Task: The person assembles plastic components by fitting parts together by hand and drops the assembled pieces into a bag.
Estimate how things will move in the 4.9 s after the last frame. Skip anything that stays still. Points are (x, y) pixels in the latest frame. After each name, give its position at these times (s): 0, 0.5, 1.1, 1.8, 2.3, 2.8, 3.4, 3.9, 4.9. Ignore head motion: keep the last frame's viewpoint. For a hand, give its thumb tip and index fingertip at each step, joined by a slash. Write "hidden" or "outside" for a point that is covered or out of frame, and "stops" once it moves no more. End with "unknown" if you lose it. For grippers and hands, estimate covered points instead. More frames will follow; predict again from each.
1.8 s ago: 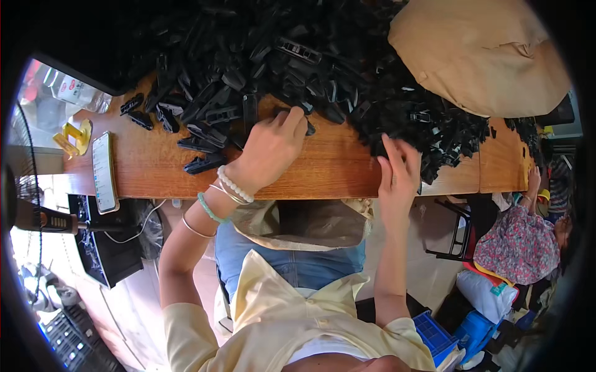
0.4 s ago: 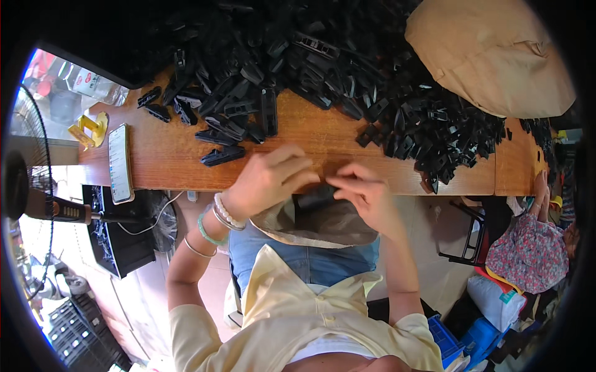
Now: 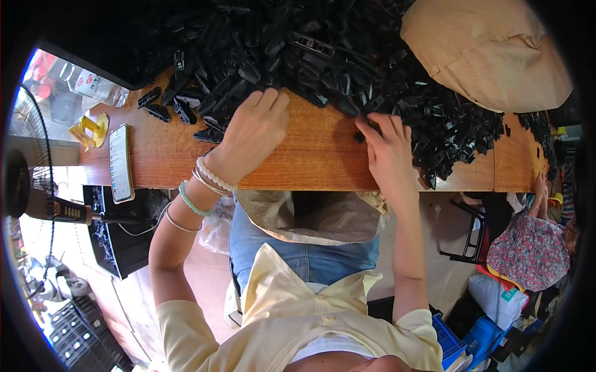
long black plastic clip body: (286, 127) (308, 154) (319, 159) hidden hidden hidden hidden hidden hidden
small black plastic cap: (363, 133) (357, 141) (338, 160) hidden hidden hidden hidden hidden hidden
long black plastic clip body: (223, 153) (223, 153) (223, 153) (281, 163) (297, 187) (316, 162) (316, 177) hidden hidden
small black plastic cap: hidden hidden hidden (377, 131) (366, 133) (337, 164) hidden hidden hidden
left hand: (263, 129)/(275, 109) (321, 185)/(320, 156) (306, 169)/(308, 154) (277, 171)/(274, 165) (304, 192)/(304, 178) (306, 170)/(305, 152) (299, 169)/(292, 152) (267, 105)/(261, 80) (330, 173)/(330, 153)
right hand: (374, 141)/(362, 120) (360, 150)/(354, 131) (343, 167)/(338, 150) (385, 135)/(379, 120) (364, 144)/(363, 120) (334, 175)/(332, 154) (330, 186)/(325, 166) (382, 114)/(377, 93) (360, 151)/(359, 133)

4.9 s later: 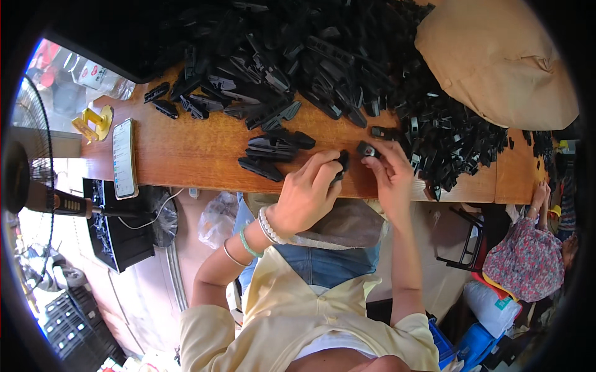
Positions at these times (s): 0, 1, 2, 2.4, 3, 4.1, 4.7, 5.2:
long black plastic clip body: (340, 166) (354, 180) hidden hidden hidden hidden hidden hidden
small black plastic cap: (368, 151) (370, 185) hidden hidden hidden hidden hidden hidden
long black plastic clip body: (261, 168) (261, 168) (303, 181) (318, 181) (320, 183) hidden hidden hidden
small black plastic cap: (382, 133) (382, 133) (346, 151) (353, 164) (336, 184) hidden hidden hidden
long black plastic clip body: (270, 154) (270, 154) (270, 154) (270, 154) (270, 154) (320, 164) (339, 175) (331, 212)
small black plastic cap: hidden hidden hidden hidden hidden (356, 155) (356, 178) hidden
left hand: (337, 180)/(339, 161) (336, 184)/(340, 169) (303, 194)/(298, 184) (308, 195)/(315, 186) (304, 193)/(304, 176) (312, 187)/(314, 170) (328, 180)/(328, 164) (300, 174)/(293, 153)
right hand: (367, 159)/(367, 141) (367, 196)/(371, 176) (346, 161)/(351, 145) (356, 171)/(360, 157) (344, 193)/(341, 176) (352, 162)/(355, 144) (358, 187)/(360, 168) (366, 183)/(366, 166)

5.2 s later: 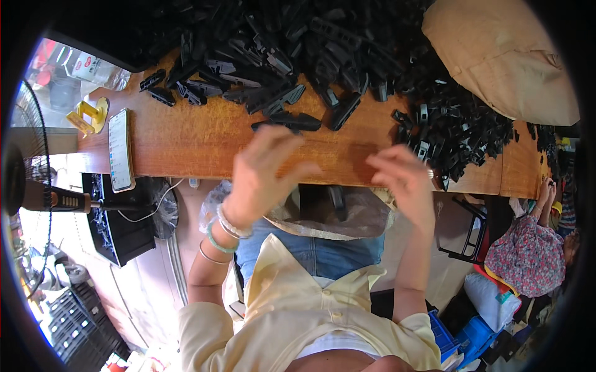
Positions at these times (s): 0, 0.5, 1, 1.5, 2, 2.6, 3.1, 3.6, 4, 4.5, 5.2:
long black plastic clip body: (270, 126) (298, 159) (315, 159) (324, 206) hidden hidden hidden hidden hidden hidden hidden
small black plastic cap: hidden (389, 137) (333, 161) hidden hidden hidden hidden hidden hidden hidden hidden
long black plastic clip body: (296, 121) (296, 121) (296, 121) (296, 121) (309, 145) (331, 158) (321, 203) hidden hidden hidden hidden
small black plastic cap: hidden hidden hidden hidden (383, 128) (354, 160) hidden hidden hidden hidden hidden
long black plastic clip body: (344, 111) (344, 111) (344, 111) (344, 111) (344, 111) (344, 111) (344, 111) (359, 138) (356, 147) (332, 204) hidden
small black plastic cap: hidden hidden hidden hidden hidden hidden hidden (405, 139) (380, 149) hidden hidden
left hand: (305, 160)/(298, 138) (294, 174)/(287, 163) (294, 165)/(295, 150) (304, 158)/(302, 137) (318, 170)/(312, 151) (311, 164)/(313, 151) (340, 178)/(334, 146) (343, 156)/(350, 146) (338, 153)/(340, 140) (327, 130)/(335, 115) (328, 169)/(330, 153)
right hand: (374, 170)/(374, 152) (393, 136)/(388, 127) (336, 170)/(334, 151) (342, 200)/(342, 184) (378, 137)/(384, 131) (354, 168)/(357, 147) (349, 185)/(351, 172) (406, 147)/(408, 138) (374, 157)/(374, 137) (361, 187)/(358, 171) (390, 156)/(396, 137)

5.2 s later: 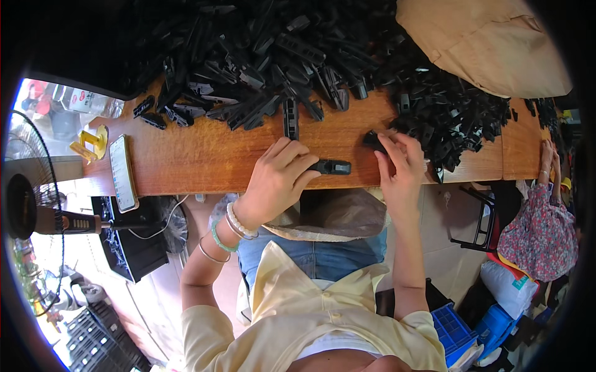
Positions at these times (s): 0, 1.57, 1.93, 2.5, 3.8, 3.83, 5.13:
long black plastic clip body: (291, 118) (294, 156) (311, 159) hidden hidden hidden hidden
left hand: (315, 174)/(314, 159) (284, 163)/(278, 149) (295, 166)/(294, 152) (313, 124)/(322, 106) (309, 176)/(306, 163) (309, 176)/(307, 163) (280, 132)/(278, 117)
right hand: (378, 154)/(381, 134) (341, 160)/(338, 141) (330, 169)/(328, 150) (405, 119)/(409, 115) (341, 133)/(346, 116) (342, 133)/(346, 116) (348, 129)/(355, 114)

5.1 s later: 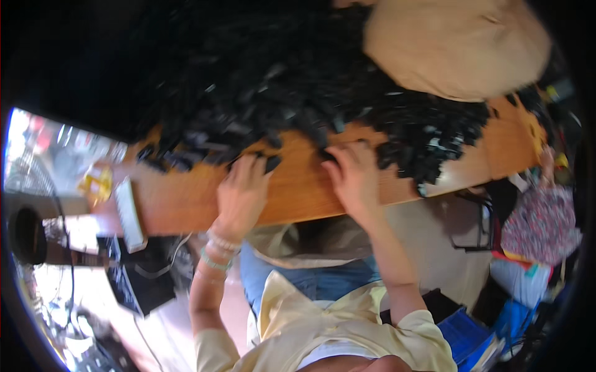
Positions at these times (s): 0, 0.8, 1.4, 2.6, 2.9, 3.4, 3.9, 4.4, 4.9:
long black plastic clip body: (264, 165) (251, 178) (283, 198) hidden hidden hidden hidden hidden hidden
small black plastic cap: (327, 155) (317, 159) (318, 172) hidden hidden hidden hidden hidden hidden
long black plastic clip body: hidden hidden hidden (280, 174) (296, 183) (307, 185) (311, 203) hidden hidden
small black plastic cap: hidden hidden hidden (352, 151) (337, 172) (326, 184) hidden hidden hidden
left hand: (266, 172)/(262, 160) (254, 180)/(245, 162) (277, 205)/(273, 193) (281, 179)/(275, 168) (304, 202)/(295, 202) (290, 194)/(287, 182) (301, 206)/(293, 192) (332, 182)/(325, 177) (326, 182)/(329, 164)
right hand: (326, 162)/(331, 147) (311, 169)/(315, 150) (322, 180)/(325, 166) (352, 155)/(351, 139) (337, 181)/(335, 163) (332, 191)/(330, 175) (330, 198)/(316, 191) (312, 23)/(311, 12) (295, 34)/(300, 24)

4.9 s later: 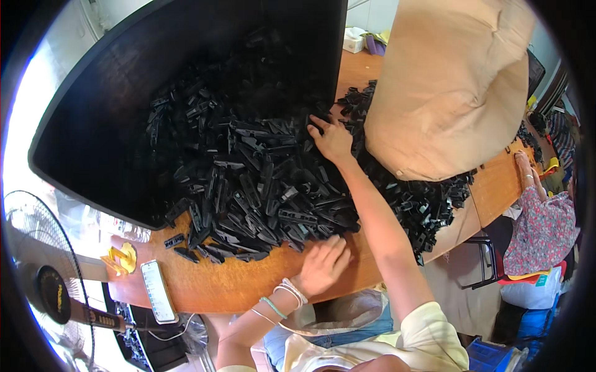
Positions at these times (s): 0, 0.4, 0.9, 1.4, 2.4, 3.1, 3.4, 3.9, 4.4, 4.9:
long black plastic clip body: hidden hidden hidden (344, 263) (344, 282) (338, 296) hidden hidden hidden hidden
small black plastic cap: hidden hidden hidden (368, 258) (360, 274) hidden hidden hidden hidden hidden
long black plastic clip body: hidden hidden hidden hidden (332, 268) (332, 268) (333, 272) (339, 281) (351, 282) (346, 307)
small black plastic cap: hidden hidden hidden hidden hidden hidden hidden (372, 262) (364, 281) hidden
left hand: (344, 262)/(346, 248) (340, 258)/(338, 235) (342, 269)/(346, 256) (337, 273)/(345, 263) (331, 291)/(335, 279) (339, 296)/(335, 278) (349, 281)/(343, 269) (330, 290)/(327, 282) (337, 290)/(337, 280) (343, 285)/(342, 274)
right hand: (308, 126)/(311, 114) (301, 164)/(301, 149) (425, 246)/(424, 239) (369, 266)/(371, 254) (359, 280)/(363, 265) (354, 292)/(351, 281) (393, 241)/(394, 235) (373, 265)/(374, 254) (368, 286)/(366, 273) (371, 284)/(369, 274)

